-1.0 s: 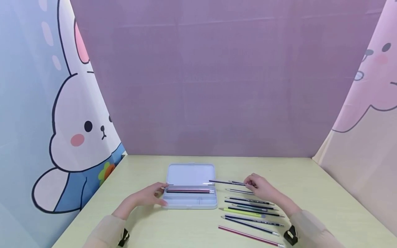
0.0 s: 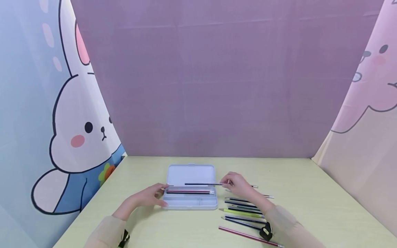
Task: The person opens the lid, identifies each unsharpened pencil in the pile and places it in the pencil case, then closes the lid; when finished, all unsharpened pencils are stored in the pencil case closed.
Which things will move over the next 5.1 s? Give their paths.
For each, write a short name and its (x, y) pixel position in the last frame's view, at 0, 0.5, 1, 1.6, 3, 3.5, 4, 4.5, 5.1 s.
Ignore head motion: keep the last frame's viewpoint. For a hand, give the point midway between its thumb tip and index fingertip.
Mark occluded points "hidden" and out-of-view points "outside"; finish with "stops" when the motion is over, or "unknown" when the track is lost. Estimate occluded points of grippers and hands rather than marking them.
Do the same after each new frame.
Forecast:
dark blue unsharpened pencil: (207, 184) (195, 187) (190, 192) stops
right hand: (220, 185) (210, 187) (204, 190) (201, 194) (202, 192) (205, 188) (213, 184) (224, 185) (238, 190)

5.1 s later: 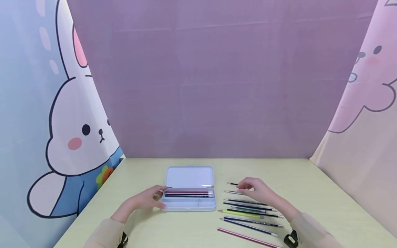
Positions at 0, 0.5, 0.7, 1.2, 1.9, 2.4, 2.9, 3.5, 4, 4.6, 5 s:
dark blue unsharpened pencil: (249, 207) (249, 207) (249, 207) (249, 207) (248, 206) (249, 207) (248, 204) (245, 194) (235, 188) (222, 186) (212, 185)
right hand: (236, 190) (246, 197) (251, 200) (259, 205) (260, 208) (260, 208) (261, 207) (258, 195) (250, 191) (235, 187) (226, 187)

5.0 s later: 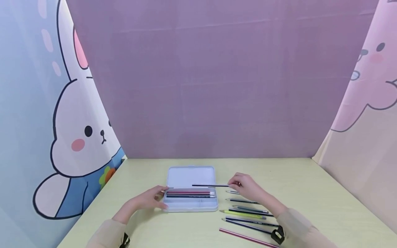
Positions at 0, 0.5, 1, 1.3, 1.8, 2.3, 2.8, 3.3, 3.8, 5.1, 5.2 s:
dark blue unsharpened pencil: (213, 185) (203, 186) (194, 189) (190, 193) (188, 196) stops
right hand: (228, 187) (217, 186) (207, 190) (203, 191) (200, 196) (199, 196) (198, 196) (200, 192) (205, 188) (239, 194) (241, 196)

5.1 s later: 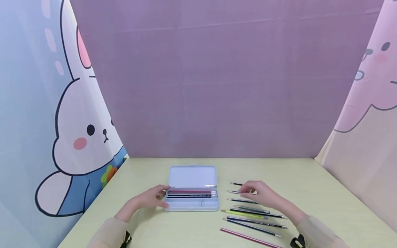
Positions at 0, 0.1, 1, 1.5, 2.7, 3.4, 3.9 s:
dark blue unsharpened pencil: (257, 214) (257, 214) (257, 214) (257, 214) (256, 213) (253, 206) (247, 196)
right hand: (240, 195) (242, 197) (260, 211) (265, 214) (268, 215) (267, 207) (260, 199)

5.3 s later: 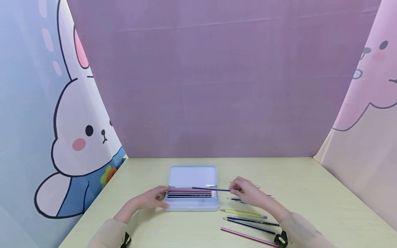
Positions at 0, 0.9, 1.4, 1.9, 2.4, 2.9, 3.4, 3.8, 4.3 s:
dark blue unsharpened pencil: (214, 189) (196, 191) (191, 194) stops
right hand: (229, 192) (212, 191) (204, 192) (202, 197) (202, 197) (202, 195) (206, 190) (213, 189) (224, 193)

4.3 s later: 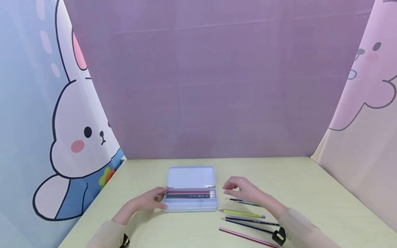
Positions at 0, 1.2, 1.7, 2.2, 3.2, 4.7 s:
dark blue unsharpened pencil: (254, 221) (254, 221) (254, 221) (254, 221) (253, 218) (234, 190)
right hand: (223, 193) (251, 211) (259, 219) (261, 223) (264, 220) (247, 195)

